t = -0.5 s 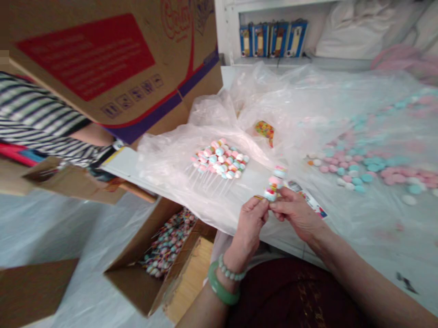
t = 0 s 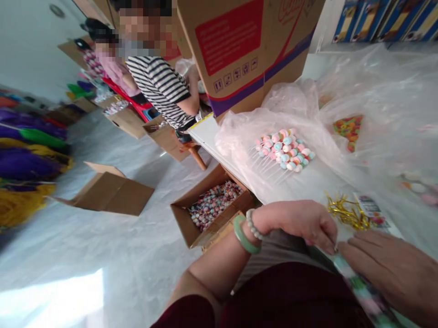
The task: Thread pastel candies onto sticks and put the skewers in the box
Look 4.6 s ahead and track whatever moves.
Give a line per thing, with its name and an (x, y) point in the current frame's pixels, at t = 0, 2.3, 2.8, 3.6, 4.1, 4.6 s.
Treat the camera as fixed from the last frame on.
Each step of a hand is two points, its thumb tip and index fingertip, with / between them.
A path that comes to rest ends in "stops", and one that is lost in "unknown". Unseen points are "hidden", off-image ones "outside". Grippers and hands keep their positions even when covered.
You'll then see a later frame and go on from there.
wrapped pastel candy skewer: (359, 290) (304, 221) (256, 208) hidden hidden hidden
clear printed candy sleeve: hidden hidden hidden (372, 209) (388, 217) (329, 192)
gold twist tie: hidden (316, 187) (272, 210) hidden hidden hidden
left hand: (340, 264)/(330, 263) (308, 202)/(321, 216) (251, 209)/(256, 197) (326, 206)/(328, 205) (367, 230)/(370, 236) (336, 194)/(336, 196)
right hand: (361, 267)/(342, 259) (316, 201)/(321, 209) (307, 220)/(305, 224) (400, 220)/(389, 222) (433, 223)/(426, 225) (336, 194)/(338, 202)

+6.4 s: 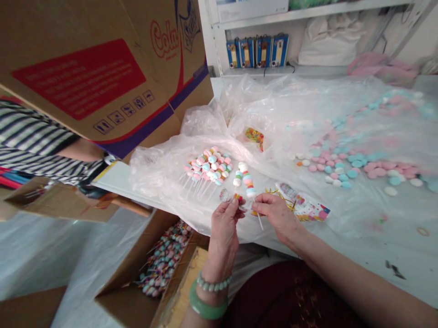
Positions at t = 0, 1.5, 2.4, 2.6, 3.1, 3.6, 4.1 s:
pastel candy skewer with orange gummies: (248, 182) (244, 212) (234, 209) (228, 206) (223, 204) (225, 203) (227, 197)
clear printed candy sleeve: (238, 200) (221, 204) (219, 201) (214, 201) (216, 200) (222, 201) (225, 195)
left hand: (236, 197)/(238, 200) (219, 199)/(219, 199) (227, 201)/(232, 199) (224, 199)/(228, 198) (215, 196)/(224, 194) (232, 199)/(235, 198) (240, 205)/(242, 208)
right hand: (253, 203)/(256, 210) (262, 220)/(265, 227) (253, 225)/(257, 228) (258, 222)/(260, 227) (249, 220)/(253, 228) (253, 216)/(248, 215) (255, 218)/(242, 205)

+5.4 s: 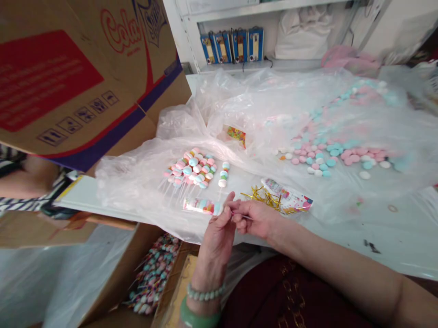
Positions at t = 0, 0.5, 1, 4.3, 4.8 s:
pastel candy skewer with orange gummies: (205, 206) (238, 187) (213, 193) (204, 244) hidden
clear printed candy sleeve: (203, 206) (238, 187) (213, 193) (203, 248) hidden
gold twist tie: hidden hidden (247, 208) (209, 215) hidden
left hand: (229, 207)/(234, 200) (239, 206)/(241, 214) (213, 210)/(215, 215) (197, 218)/(231, 237) unknown
right hand: (228, 212)/(230, 217) (232, 194)/(231, 188) (245, 193)/(243, 197) (215, 222)/(221, 224) (244, 223)/(247, 230)

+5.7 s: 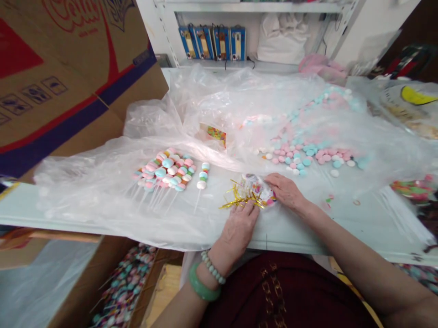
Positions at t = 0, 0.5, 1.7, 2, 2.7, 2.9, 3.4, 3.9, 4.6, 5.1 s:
pastel candy skewer with a green gummy: (203, 176) (203, 176) (203, 176) (206, 179) (194, 201) (195, 202) (187, 197) (206, 190) (206, 217) (208, 216)
clear printed candy sleeve: (261, 190) (253, 188) (151, 226) (118, 247) (127, 266) (127, 276) (136, 244) (150, 221) (132, 222) (135, 227)
left hand: (254, 218)/(261, 210) (253, 223)/(255, 210) (181, 208)/(182, 211) (159, 216)/(161, 223) (188, 203)/(189, 215) (190, 205)/(192, 211) (188, 207)/(190, 214) (170, 207)/(170, 209) (156, 210)/(153, 208) (169, 211)/(171, 212)
right hand: (270, 184)/(262, 183) (264, 194)/(262, 187) (201, 204)/(204, 210) (205, 202)/(206, 203) (203, 227)/(207, 224) (205, 226)/(214, 229) (198, 225)/(202, 230) (220, 209)/(221, 216) (229, 225)/(225, 230) (220, 226)/(225, 236)

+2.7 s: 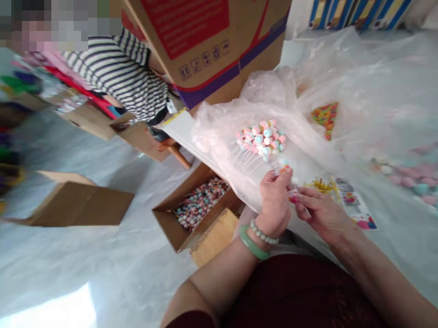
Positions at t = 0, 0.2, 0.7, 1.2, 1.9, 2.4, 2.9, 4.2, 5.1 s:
pastel candy skewer with a green gummy: (282, 170) (282, 172) (278, 164) (299, 166) (290, 189) (290, 189) (289, 190) (286, 192) (285, 190)
clear printed candy sleeve: (289, 191) (279, 200) (303, 178) (283, 165) (271, 160) (279, 164) (285, 162) (294, 161) (301, 162)
left hand: (290, 169)/(283, 180) (290, 172)/(286, 178) (288, 172)/(282, 179) (264, 166)/(265, 167) (256, 162)/(256, 159) (265, 168)/(266, 170) (274, 170)/(274, 171) (274, 167)/(280, 168) (277, 169)/(287, 177)
right hand: (293, 196)/(293, 196) (296, 196)/(300, 204) (288, 192)/(287, 198) (316, 190)/(312, 197) (320, 210)/(310, 211) (307, 205)/(308, 216) (307, 206)/(305, 215) (303, 209)/(305, 213) (297, 208)/(297, 214)

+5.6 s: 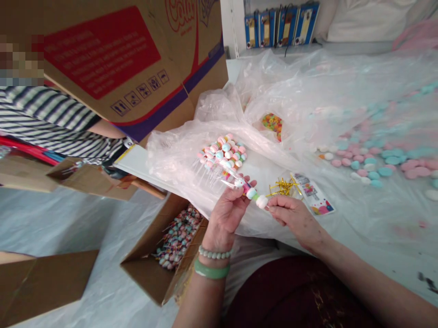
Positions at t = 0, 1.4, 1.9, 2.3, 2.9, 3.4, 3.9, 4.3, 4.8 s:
left hand: (245, 187)/(243, 178) (244, 181)/(253, 185) (238, 181)/(241, 177) (237, 180)/(244, 179) (238, 181)/(247, 183) (238, 182)/(247, 185) (239, 181)/(248, 185) (239, 181)/(249, 185) (243, 182)/(245, 179)
right hand: (268, 207)/(269, 215) (270, 211)/(275, 211) (270, 214)/(270, 214) (269, 215)/(273, 224) (276, 214)/(273, 216) (274, 213)/(273, 213) (271, 209)/(273, 214) (275, 213)/(271, 219) (273, 213)/(270, 220)

